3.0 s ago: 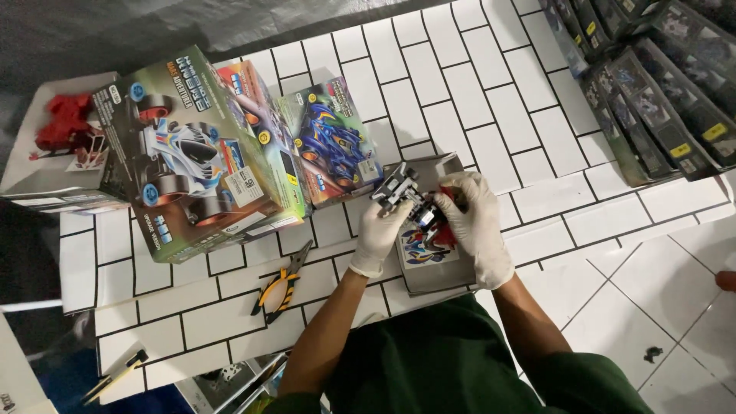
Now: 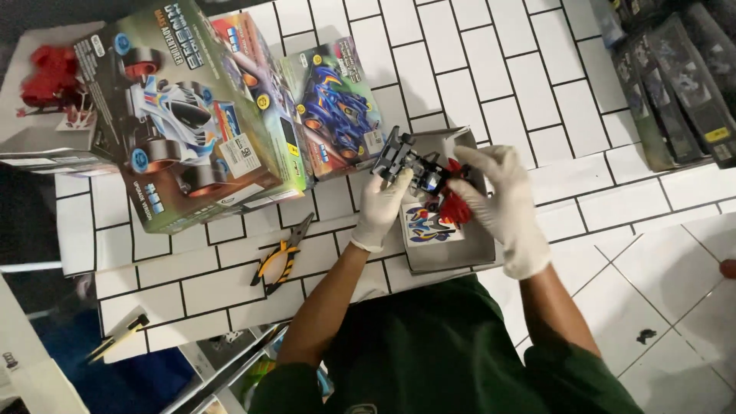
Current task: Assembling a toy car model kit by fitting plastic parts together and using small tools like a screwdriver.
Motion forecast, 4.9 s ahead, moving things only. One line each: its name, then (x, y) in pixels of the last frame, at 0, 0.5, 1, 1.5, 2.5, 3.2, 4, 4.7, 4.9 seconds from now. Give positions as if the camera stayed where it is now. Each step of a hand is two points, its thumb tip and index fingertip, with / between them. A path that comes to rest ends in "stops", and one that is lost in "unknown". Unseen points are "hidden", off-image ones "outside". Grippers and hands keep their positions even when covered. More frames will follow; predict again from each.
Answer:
black toy car chassis: (416, 168) (415, 166) (437, 171) (437, 155) (444, 150) (457, 167) (439, 172) (440, 181) (440, 181)
yellow and black pliers: (284, 253) (284, 253) (284, 253) (284, 253) (284, 253) (284, 253) (284, 253) (286, 249) (309, 249)
small silver motor: (430, 181) (428, 177) (482, 170) (484, 174) hidden hidden hidden (480, 169) (484, 165)
left hand: (412, 169)/(402, 158) (409, 180)/(400, 170) (430, 178)/(426, 163) (428, 170)/(423, 156) (430, 172)/(432, 161) (445, 178)/(445, 165) (441, 184)/(426, 160) (294, 259)/(271, 247) (306, 260)/(297, 238)
right hand: (448, 188)/(458, 150) (429, 196)/(443, 166) (471, 173)/(489, 163) (477, 179)/(470, 170) (446, 191)/(450, 190) (489, 176)/(487, 153) (484, 175)/(478, 154) (470, 168)/(475, 131) (471, 169)/(487, 128)

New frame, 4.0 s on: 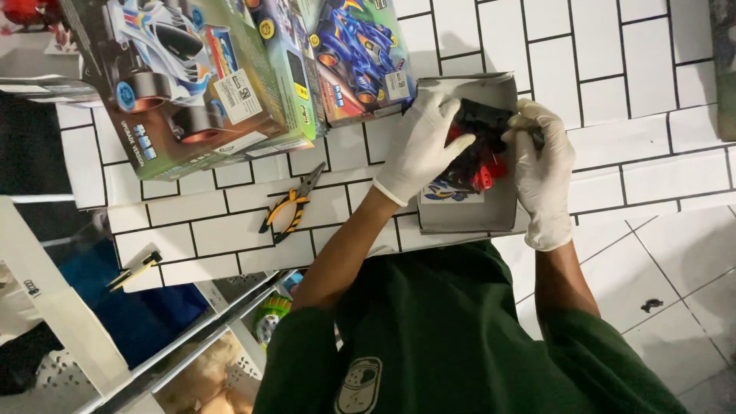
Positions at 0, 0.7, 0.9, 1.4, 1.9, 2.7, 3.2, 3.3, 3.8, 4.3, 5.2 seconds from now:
yellow and black pliers: (293, 202) (296, 198) (320, 203) (462, 122) (446, 100) (547, 103) (507, 148) (505, 147) (502, 154) (497, 160) (546, 142)
small silver motor: hidden (521, 125) (526, 121) (490, 125) (473, 117) (448, 107) (459, 117) (457, 117) (453, 118) (452, 124) hidden
left hand: (471, 139)/(457, 110) (304, 210)/(281, 195) (316, 214)/(307, 190) (462, 135)/(478, 105) (457, 125)/(461, 113) (456, 113)/(453, 104) (458, 129)/(457, 114) (457, 130)/(457, 115) (455, 126)/(456, 117) (456, 132)/(455, 119) (469, 134)/(460, 135)
right hand: (523, 131)/(520, 106) (508, 123)/(523, 78) (511, 125)/(540, 74) (477, 123)/(529, 58) (451, 138)/(495, 72) (520, 129)/(533, 120) (504, 174)/(511, 168) (501, 177)/(508, 166) (495, 181)/(503, 174) (492, 183)/(501, 183) (533, 164)/(540, 163)

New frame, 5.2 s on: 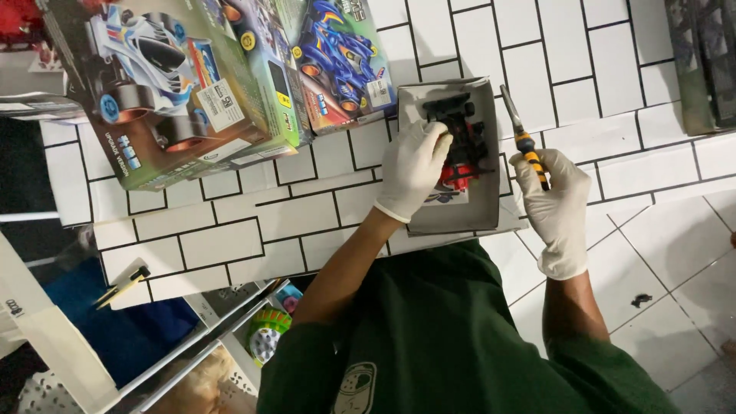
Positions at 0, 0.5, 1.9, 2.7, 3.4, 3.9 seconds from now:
black toy car chassis: (458, 131) (458, 131) (434, 139) stops
yellow and black pliers: (523, 140) (418, 159) (311, 198) stops
left hand: (450, 135)/(442, 137) (412, 129)/(424, 125) (427, 124)/(419, 107) (405, 120)/(410, 110) (438, 137)/(437, 134) (432, 142)/(429, 138)
right hand: (512, 161)/(519, 161) (421, 205)/(428, 180) (464, 126)/(482, 111) (476, 106)/(476, 101) (443, 135)/(441, 126) (441, 133)/(438, 129)

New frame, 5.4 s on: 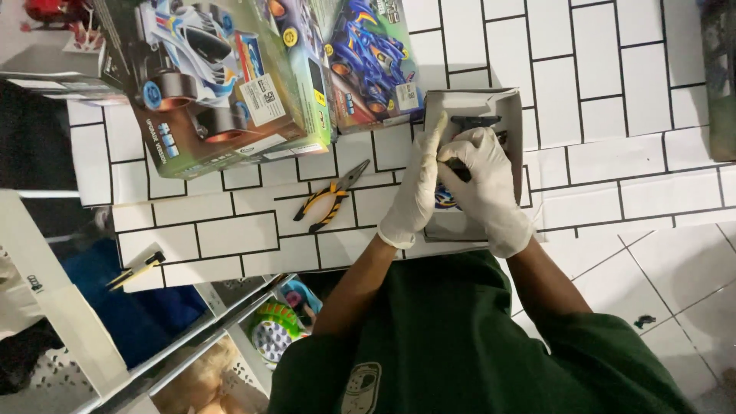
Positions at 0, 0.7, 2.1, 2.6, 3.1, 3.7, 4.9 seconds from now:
black toy car chassis: (474, 129) (474, 129) (474, 129) (483, 152) (489, 145) (482, 154) (469, 136)
small silver motor: hidden (455, 146) (446, 160) hidden hidden hidden hidden
left hand: (445, 149)/(443, 114) (453, 155)/(443, 140) (459, 152)/(454, 147) (430, 145)/(437, 144) (452, 149)/(452, 137) (472, 155)/(464, 125) (474, 162)/(454, 126)
right hand: (438, 165)/(441, 157) (463, 146)/(456, 137) (466, 148)/(460, 136) (491, 134)/(487, 109) (492, 141)/(493, 105) (475, 141)/(487, 109) (495, 143)/(488, 120)

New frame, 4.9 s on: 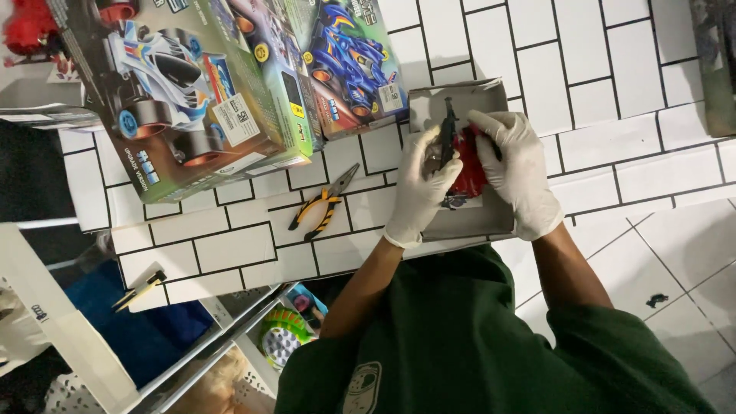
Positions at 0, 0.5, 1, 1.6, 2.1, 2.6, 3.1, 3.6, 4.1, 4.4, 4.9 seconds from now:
black toy car chassis: (445, 138) (448, 142) (472, 144) (451, 138) (451, 138) (473, 149) (463, 169) (435, 175) (465, 174) (453, 157) hidden
grey cardboard box tray: (461, 160) (461, 160) (461, 160) (462, 161) (460, 164) (470, 155) (466, 140) (437, 151) (469, 151) (472, 168) hidden
box lid with blue car picture: hidden hidden hidden hidden hidden (422, 127) (470, 113) (514, 101) (569, 28) (501, 86) (476, 103)
left hand: (459, 160)/(436, 126) (460, 165)/(441, 131) (468, 171)/(450, 131) (434, 165)/(428, 142) (428, 166)/(404, 129) (434, 171)/(416, 134) (404, 158)/(402, 136) (369, 166)/(375, 144) (414, 150)/(419, 137) (427, 122)/(429, 107) (411, 158)/(408, 131)
right hand: (480, 138)/(471, 115) (471, 138)/(468, 132) (475, 135)/(481, 106) (481, 102)/(476, 74) (482, 96)/(479, 95) (516, 66)/(510, 63) (508, 39)/(511, 33) (511, 100)/(501, 91) (698, 4)/outside (530, 141)/(544, 108) (468, 182)/(478, 163)

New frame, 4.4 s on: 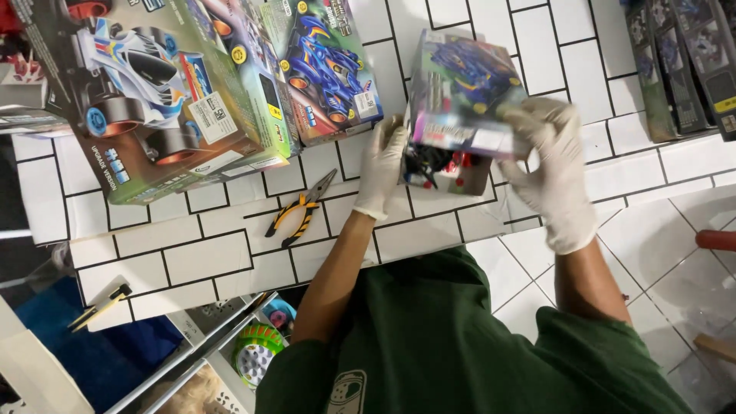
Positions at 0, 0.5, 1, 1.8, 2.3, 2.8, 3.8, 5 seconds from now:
box lid with blue car picture: (469, 94) (447, 111) (449, 111) (449, 112) (446, 109) (447, 109) (339, 57) (326, 58)
left hand: (402, 129)/(403, 115) (388, 163)/(385, 138) (399, 173)/(405, 139) (409, 186)/(412, 144) (454, 162)/(475, 149) (456, 172)/(467, 152) (378, 161)/(376, 131) (371, 161)/(373, 138)
right hand: (497, 145)/(508, 113) (442, 187)/(451, 168) (449, 188)/(456, 171) (455, 191)/(512, 136) (455, 189)/(472, 178) (488, 168)/(488, 144) (394, 113)/(400, 80) outside

